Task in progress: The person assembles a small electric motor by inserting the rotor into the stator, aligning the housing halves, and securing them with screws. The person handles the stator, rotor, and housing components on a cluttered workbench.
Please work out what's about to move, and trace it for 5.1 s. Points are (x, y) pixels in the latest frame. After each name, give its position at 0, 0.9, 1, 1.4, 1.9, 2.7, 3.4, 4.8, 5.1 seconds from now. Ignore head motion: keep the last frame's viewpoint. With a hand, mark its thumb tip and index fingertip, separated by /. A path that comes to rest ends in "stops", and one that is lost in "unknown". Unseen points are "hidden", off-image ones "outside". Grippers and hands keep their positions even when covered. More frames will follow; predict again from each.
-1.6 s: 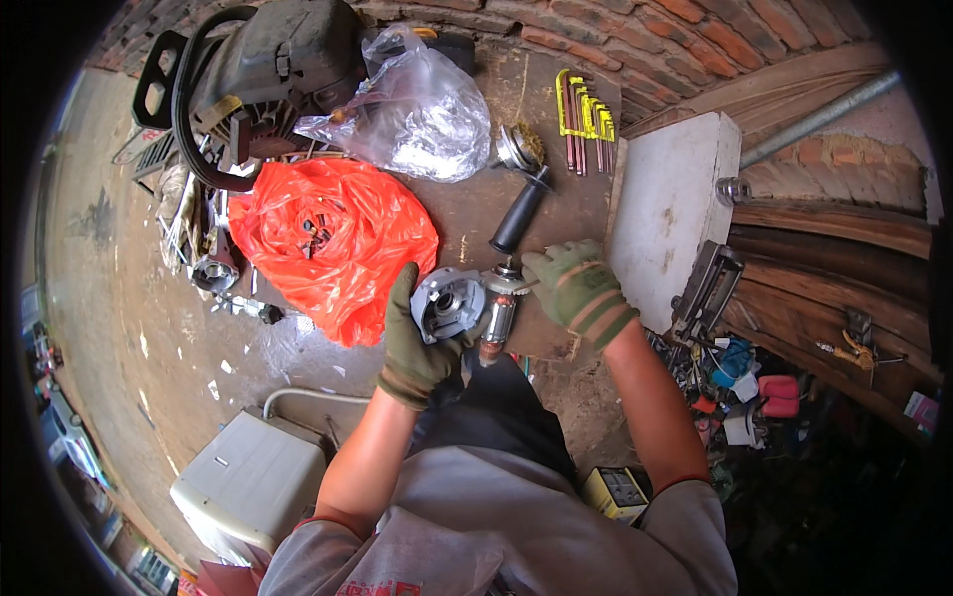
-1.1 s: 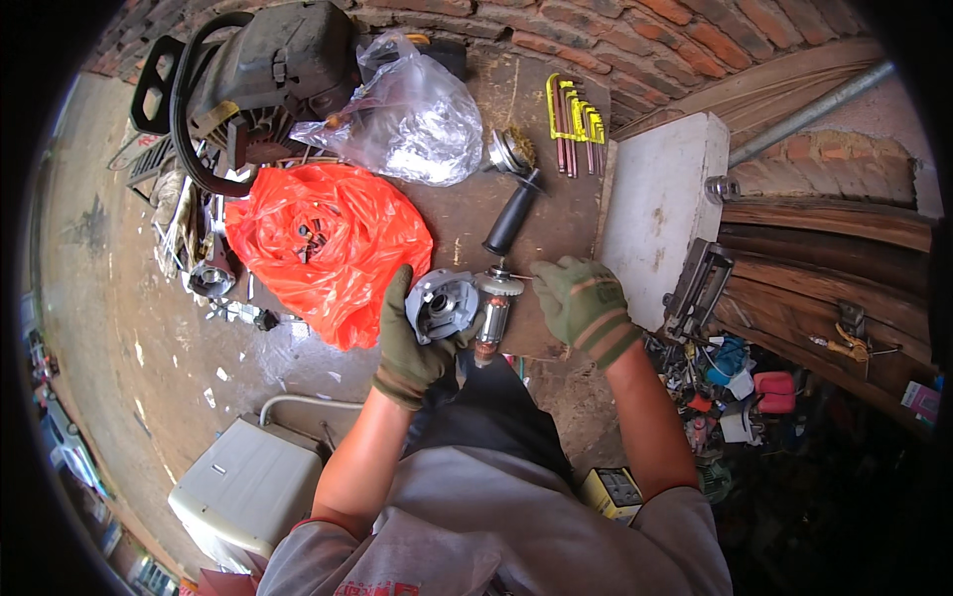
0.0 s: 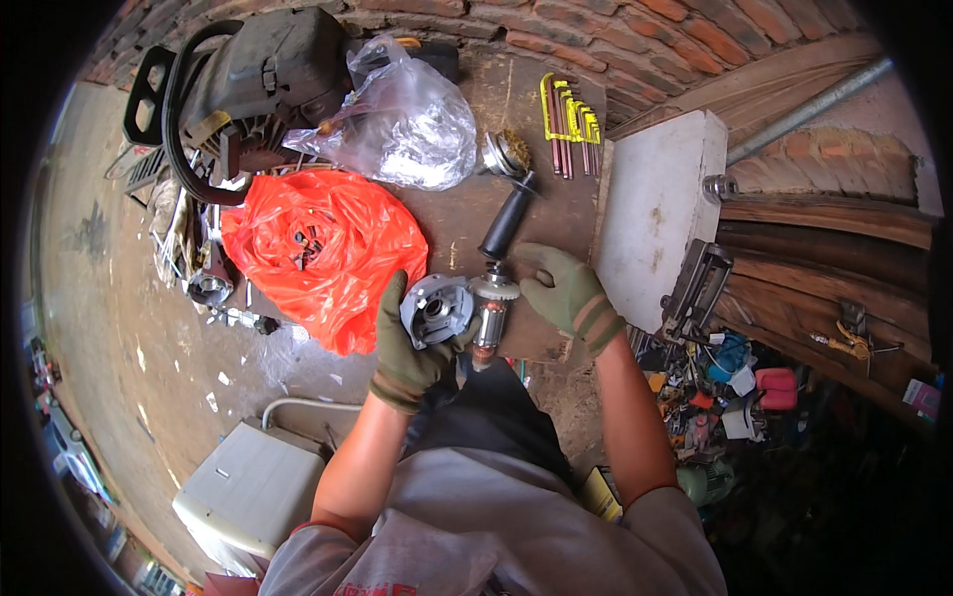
silver aluminium gear housing: (436, 310) (436, 308) (433, 307) (433, 313) (424, 315) (427, 355) (437, 397) (425, 435) (429, 425)
thin metal rod: (512, 279) (515, 269) (516, 266) (524, 240) (532, 210) hidden hidden hidden (441, 488)
left hand: (397, 275)/(442, 278) (396, 273)/(440, 274) (394, 272)/(441, 275) (388, 278)/(440, 279) (377, 288)/(428, 282) (384, 333)/(437, 318) (383, 361)/(448, 365) (359, 389)/(443, 403) (375, 379)/(457, 386)
right hand: (527, 276)/(520, 249) (515, 271)/(508, 252) (518, 267)/(512, 248) (546, 256)/(546, 239) (509, 218)/(517, 229) (466, 387)/(468, 374) (438, 453)/(444, 423) (459, 498)/(448, 458) (481, 517)/(473, 494)

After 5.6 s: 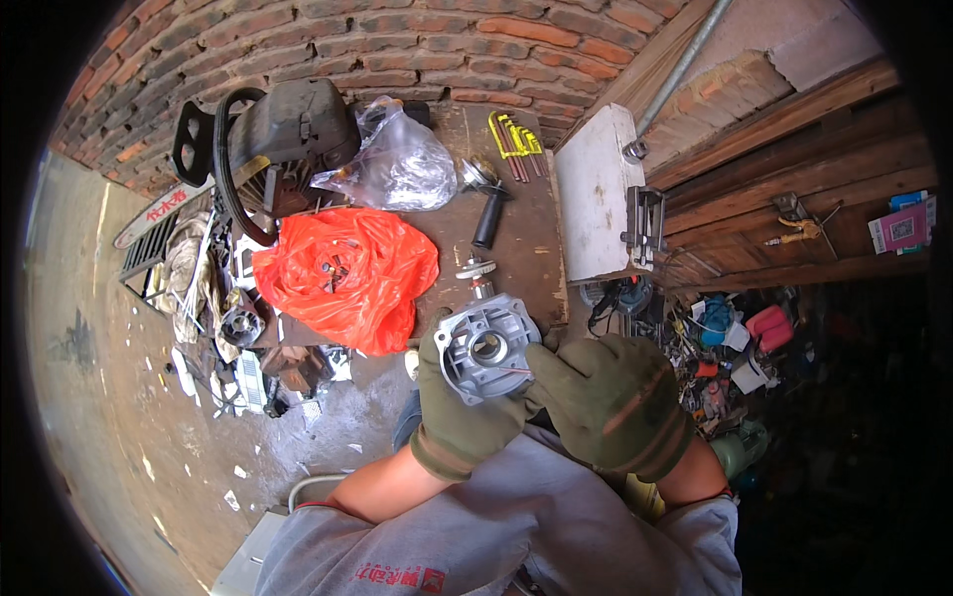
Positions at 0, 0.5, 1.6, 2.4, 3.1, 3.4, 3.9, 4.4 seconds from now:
silver aluminium gear housing: (487, 347) (490, 350) (461, 375) (436, 378) (446, 379) (447, 380) stops
thin metal rod: (515, 371) (516, 371) (533, 394) (511, 406) (510, 405) (510, 406) (510, 402) (496, 383)
left hand: (434, 319)/(504, 309) (434, 322)/(504, 309) (424, 345)/(472, 335) (400, 355)/(445, 341) (415, 352)/(460, 343) (410, 352)/(459, 342) (413, 354)/(464, 343) (405, 354)/(456, 341)
right hand: (554, 392)/(538, 356) (551, 388)/(533, 353) (558, 400)/(547, 369) (528, 408)/(520, 379) (534, 404)/(523, 383) (535, 403)/(524, 381) (532, 404)/(523, 378) (521, 399)/(516, 364)

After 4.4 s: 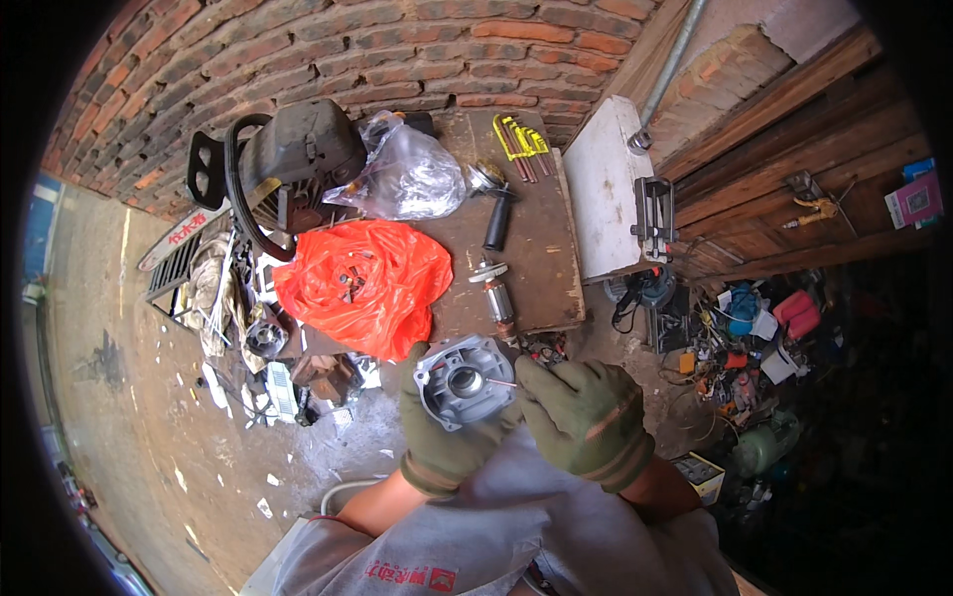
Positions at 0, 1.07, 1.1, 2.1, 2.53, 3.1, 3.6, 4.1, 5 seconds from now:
silver aluminium gear housing: (465, 381) (471, 377) (471, 377) (474, 378) (475, 378) (476, 380) (475, 381) (478, 377) (490, 387)
thin metal rod: (502, 383) (495, 401) (495, 401) (492, 395) (493, 396) (481, 393) (479, 389) (555, 372) hidden
left hand: (416, 358)/(465, 344) (418, 352)/(485, 338) (417, 352)/(484, 338) (417, 353)/(484, 339) (420, 355)/(487, 341) (418, 357)/(485, 344) (417, 356)/(485, 342) (417, 347)/(493, 341) (422, 355)/(501, 346)
right hand: (527, 399)/(521, 364) (515, 412)/(508, 382) (515, 412)/(508, 382) (514, 409)/(506, 379) (516, 408)/(509, 378) (508, 408)/(502, 376) (502, 405)/(498, 373) (520, 403)/(536, 338) (480, 414)/(525, 328)

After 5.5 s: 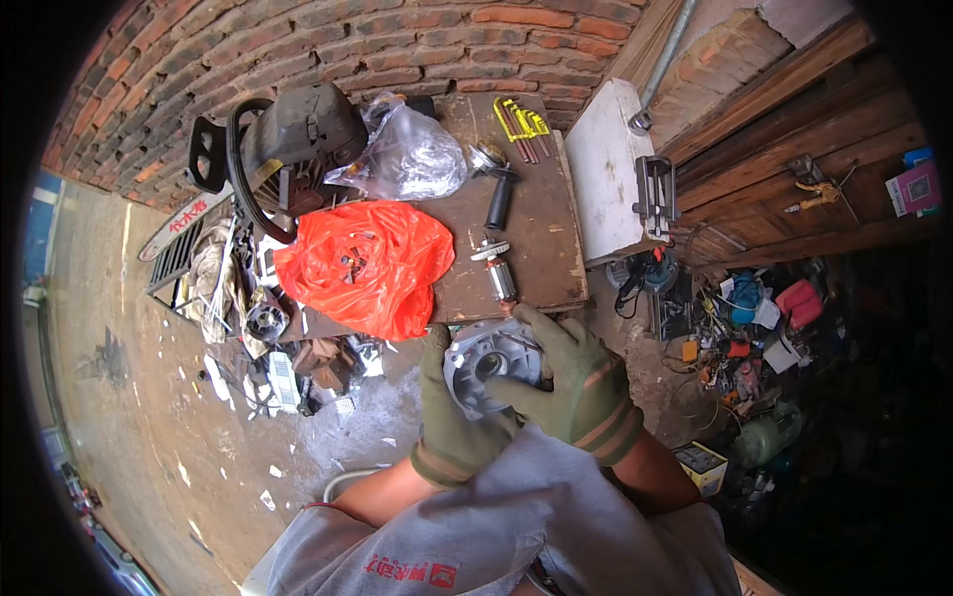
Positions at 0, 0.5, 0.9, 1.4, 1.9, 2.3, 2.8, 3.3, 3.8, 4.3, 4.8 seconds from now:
left hand: (431, 329)/(508, 325) (437, 334)/(517, 337) (434, 336)/(515, 340) (439, 336)/(520, 340) (428, 339)/(504, 340) (438, 332)/(513, 332) (440, 325)/(506, 322) (432, 325)/(504, 319) (423, 328)/(500, 320) stops
right hand: (496, 390)/(522, 307) (503, 398)/(525, 328) (511, 393)/(521, 332) (514, 396)/(516, 338) (503, 393)/(511, 330) (511, 369)/(516, 331) (507, 363)/(516, 333) (506, 365)/(514, 320) (494, 374)/(513, 308) (481, 375)/(508, 320) (512, 367)/(512, 306)

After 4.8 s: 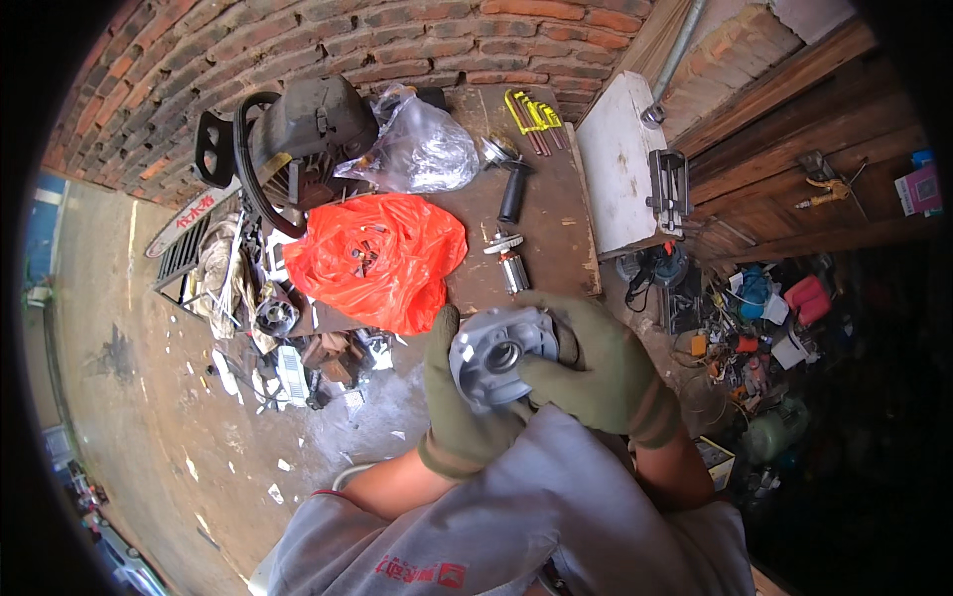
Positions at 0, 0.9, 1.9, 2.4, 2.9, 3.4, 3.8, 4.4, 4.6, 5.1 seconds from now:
silver aluminium gear housing: (502, 356) (500, 350) (496, 345) (487, 346) (486, 347) (459, 328) (460, 330) (421, 351) (415, 358) (406, 372)
thin metal rod: hidden hidden hidden (613, 235) (579, 211) (556, 196) (552, 203) stops
left hand: (440, 313)/(513, 311) (436, 316)/(506, 309) (432, 304)/(506, 298) (434, 308)/(508, 301) (430, 311)/(500, 301) (436, 311)/(511, 283) (444, 310)/(494, 283) (423, 319)/(497, 292) (409, 317)/(503, 297) (407, 329)/(501, 308)
right hand: (529, 361)/(529, 300) (507, 356)/(523, 295) (510, 353)/(519, 290) (602, 253)/(587, 245) (557, 215)/(563, 217) (560, 208)/(565, 193) (558, 210)/(568, 188) (497, 286)/(528, 251) (500, 280)/(528, 253) (510, 279)/(528, 256)

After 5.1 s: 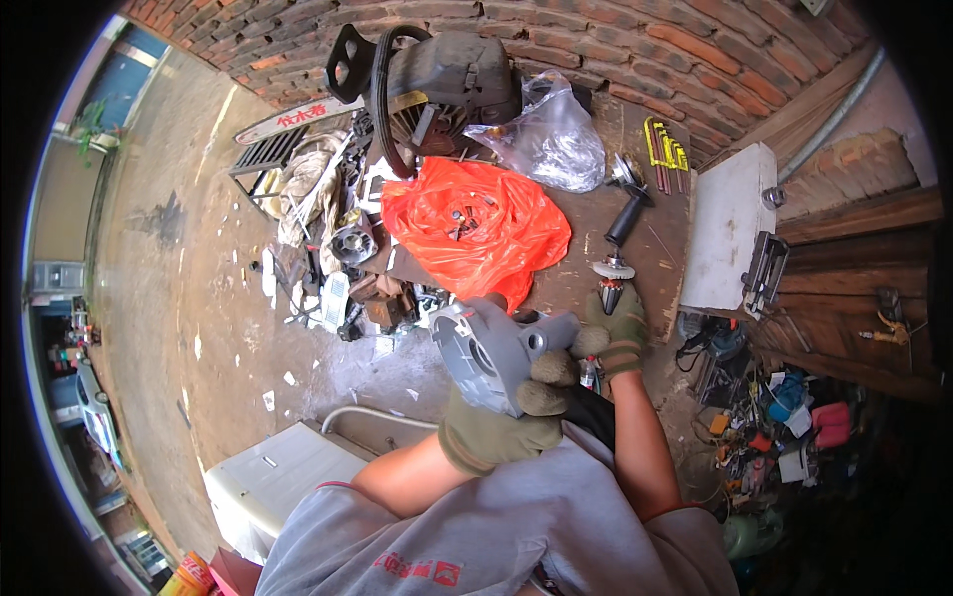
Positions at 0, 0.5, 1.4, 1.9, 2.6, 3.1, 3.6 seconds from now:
silver aluminium gear housing: (488, 353) (496, 345) (538, 326) (571, 338) (651, 289) (691, 338) (532, 422)
motor rotor with fan: (610, 291) (607, 289) hidden hidden hidden hidden (490, 388)
left hand: (503, 312)/(603, 329) (506, 315)/(585, 314) (450, 301)/(573, 284) (485, 324)/(623, 332) (445, 342)/(477, 347) (448, 355)/(458, 352) (478, 453)/(480, 401)
right hand: (590, 295)/(614, 280) (590, 294)/(613, 280) (580, 382)/(593, 235) (598, 416)/(580, 252) (708, 289)/(656, 236) (729, 351)/(706, 318) (566, 419)/(550, 394)

